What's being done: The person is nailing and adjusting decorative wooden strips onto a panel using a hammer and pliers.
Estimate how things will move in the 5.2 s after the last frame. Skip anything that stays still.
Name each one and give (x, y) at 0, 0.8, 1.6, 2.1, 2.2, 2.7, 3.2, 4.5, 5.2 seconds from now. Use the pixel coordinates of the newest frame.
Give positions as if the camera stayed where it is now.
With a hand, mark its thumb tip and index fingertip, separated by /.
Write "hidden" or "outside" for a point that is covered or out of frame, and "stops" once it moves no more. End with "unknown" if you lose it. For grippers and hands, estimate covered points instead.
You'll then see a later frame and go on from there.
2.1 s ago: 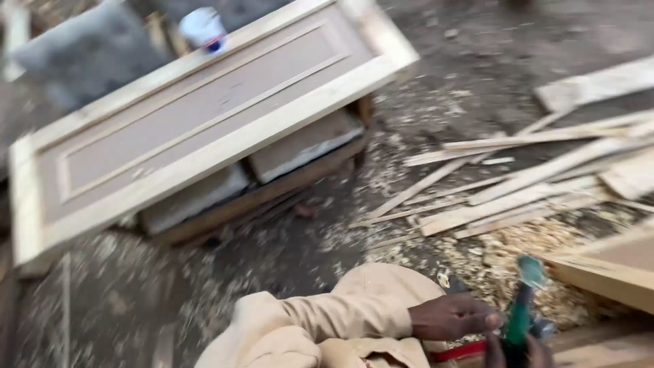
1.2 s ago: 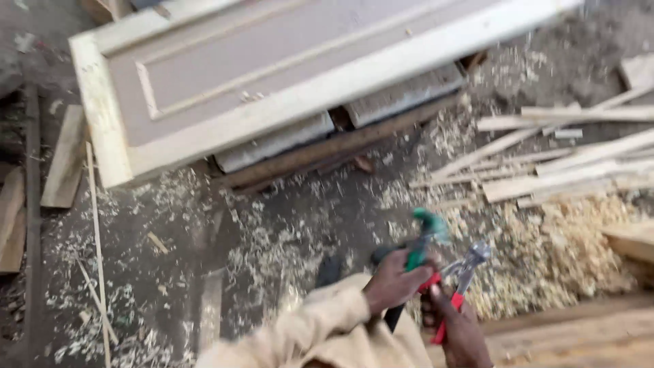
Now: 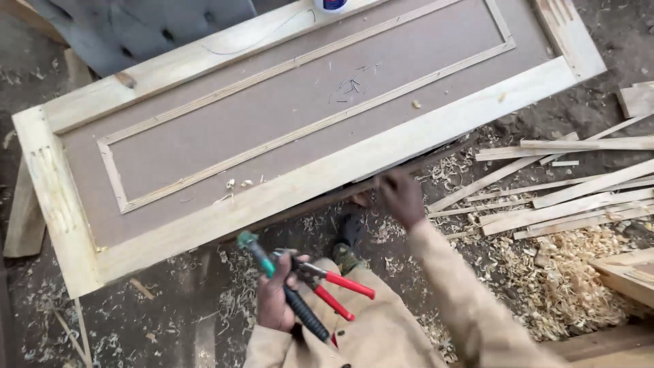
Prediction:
green claw hammer with black grip: (279, 283) (183, 222) (168, 183) (155, 176) (156, 188) (184, 219) (203, 251) (216, 273) (198, 285)
red-handled cutting pliers: (320, 280) (224, 210) (205, 171) (191, 168) (192, 177) (220, 201) (232, 224) (237, 243) (221, 250)
small bunch of nails: (352, 89) (352, 89) (352, 89) (352, 89) (352, 89) (352, 89) (325, 102) hidden hidden
left hand: (285, 258)/(292, 256) (182, 198)/(191, 201) (166, 155)/(175, 163) (155, 153)/(164, 158) (152, 164)/(163, 169) (179, 197)/(189, 199) (189, 229)/(202, 228) (197, 252)/(209, 250) (174, 261)/(189, 265)
right hand: (378, 179)/(381, 190) (328, 100)/(329, 87) (300, 107)/(296, 103) (225, 218)/(217, 221) (262, 185)/(250, 175) (376, 69)/(374, 65) (329, 105)/(316, 85) (281, 140)/(285, 140) (332, 102)/(330, 98)

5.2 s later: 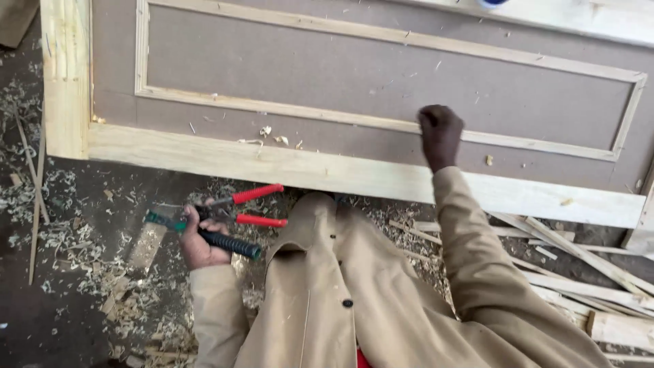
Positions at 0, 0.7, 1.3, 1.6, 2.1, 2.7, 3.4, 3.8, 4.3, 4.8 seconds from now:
green claw hammer with black grip: (197, 233) (218, 245) (220, 248) (216, 245) (205, 180) (138, 190) (117, 191) (164, 156) (151, 153) (147, 156)
red-handled cutting pliers: (233, 208) (252, 221) (253, 223) (249, 220) (244, 170) (174, 175) (154, 178) (198, 170) (212, 144) (217, 141)
left hand: (184, 200)/(195, 207) (207, 216)/(217, 216) (211, 216)/(219, 219) (204, 215)/(213, 214) (202, 149)/(207, 154) (130, 166)/(140, 170) (110, 160)/(123, 167) (169, 131)/(180, 133) (153, 133)/(162, 134) (148, 134)/(157, 134)
right hand: (419, 116)/(420, 112) (410, 122)/(423, 126) (391, 84)/(394, 82) (391, 85)/(396, 86) (239, 279)/(240, 278) (190, 128)/(183, 126) (156, 232)/(160, 227) (192, 177)/(202, 191) (199, 149)/(203, 163) (213, 133)/(208, 161)

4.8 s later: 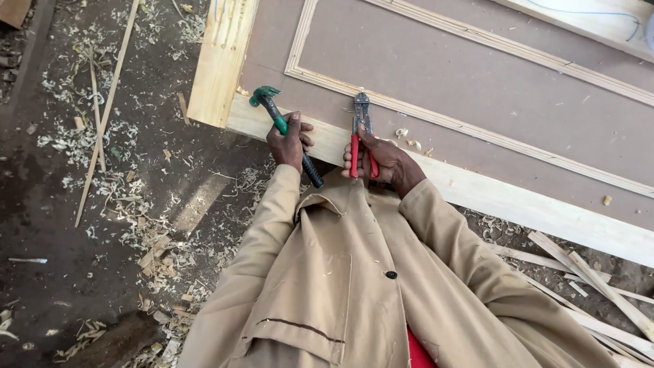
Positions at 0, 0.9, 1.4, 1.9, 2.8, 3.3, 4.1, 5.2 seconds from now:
green claw hammer with black grip: (287, 135) (280, 137) (276, 137) (279, 136) (276, 135) (276, 135) (280, 136) (272, 132)
red-handled cutting pliers: (362, 133) (347, 131) (314, 109) (309, 103) (304, 101) (303, 89) (297, 86) (313, 28)
left hand: (295, 114)/(299, 114) (282, 116)/(290, 119) (279, 116)/(287, 120) (279, 115)/(288, 119) (279, 115)/(287, 119) (278, 115)/(287, 119) (277, 117)/(285, 121) (276, 112)/(286, 116)
right hand: (360, 124)/(346, 150) (334, 141)/(339, 150) (305, 115)/(315, 128) (307, 94)/(301, 120) (301, 109)/(311, 122) (294, 93)/(305, 108) (291, 82)/(284, 109) (312, 34)/(314, 49)

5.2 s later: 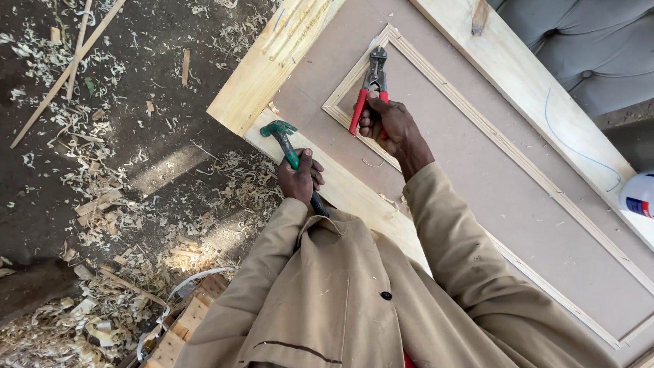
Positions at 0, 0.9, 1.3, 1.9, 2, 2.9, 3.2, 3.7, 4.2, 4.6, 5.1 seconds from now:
red-handled cutting pliers: (373, 89) (374, 88) (390, 75) (375, 109) (389, 116) (424, 110) (411, 115) (389, 136) (474, 156) (472, 150) (463, 178)
right hand: (370, 94)/(365, 106) (368, 90)/(356, 109) (389, 71)/(369, 90) (366, 114)/(365, 132) (379, 122)/(375, 138) (427, 106)/(400, 106) (412, 111)/(395, 115) (380, 147)/(390, 163) (472, 150)/(454, 157) (477, 143)/(454, 141) (457, 178)/(448, 190)

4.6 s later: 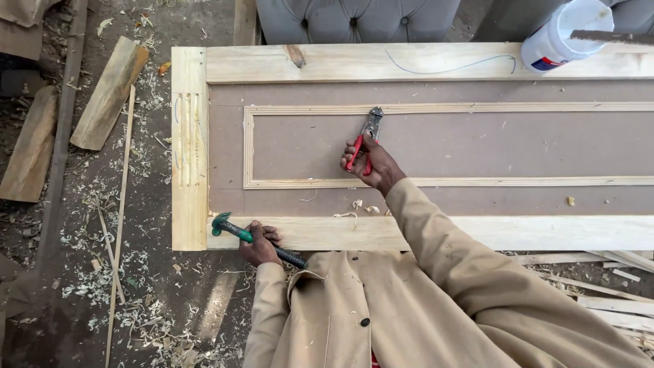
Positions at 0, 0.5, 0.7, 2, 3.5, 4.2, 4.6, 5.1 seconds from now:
green claw hammer with black grip: (255, 241) (255, 240) (256, 242) (256, 242) (303, 257) (358, 268) (368, 242) (374, 233)
red-handled cutting pliers: (367, 138) (383, 160) (445, 144) (470, 211) (567, 228) (608, 203) (615, 204) (595, 188)
left hand: (253, 224)/(258, 224) (254, 222)/(259, 226) (255, 222)/(259, 225) (256, 223)/(261, 228) (308, 239)/(310, 243) (363, 251)/(364, 252) (374, 227)/(376, 228) (378, 216)/(380, 219)
right hand: (366, 130)/(348, 143) (378, 163)/(381, 177) (437, 147)/(430, 155) (465, 207)/(450, 218) (560, 221)/(540, 239) (611, 201)/(584, 205) (619, 200)/(593, 202) (593, 185)/(571, 204)

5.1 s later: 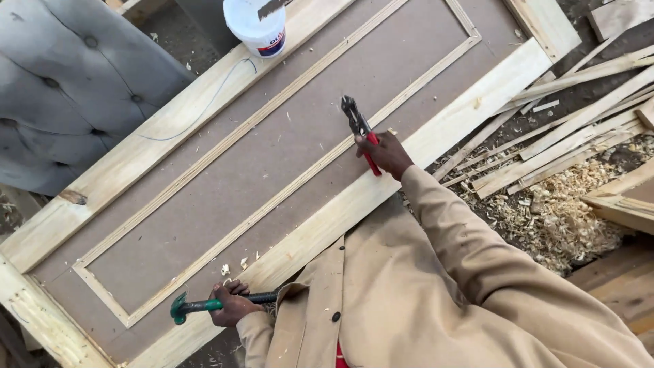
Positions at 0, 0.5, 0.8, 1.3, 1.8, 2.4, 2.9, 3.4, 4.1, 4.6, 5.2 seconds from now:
green claw hammer with black grip: (224, 303) (285, 286) (309, 301) (323, 283) (327, 284) (320, 275) (319, 272) (319, 276) (313, 270) (316, 282) (313, 280)
red-handled cutting pliers: (363, 134) (349, 73) (354, 69) (358, 64) (366, 55) outside outside outside outside outside outside
left hand: (218, 286)/(224, 284) (278, 266)/(281, 265) (300, 283)/(303, 282) (313, 266)/(318, 264) (318, 267)/(322, 264) (313, 257)/(317, 256) (313, 250)/(317, 251) (311, 256)/(313, 257) (306, 251)/(313, 253) (307, 263)/(313, 263) (305, 260)/(311, 260)
right hand: (356, 135)/(360, 158) (342, 75)/(344, 91) (347, 72)/(351, 87) (352, 71)/(358, 80) (348, 53)/(360, 73) outside/(427, 13) outside/(429, 15) outside/(435, 8) (424, 2)/(427, 22) outside/(422, 9) outside/(421, 6)

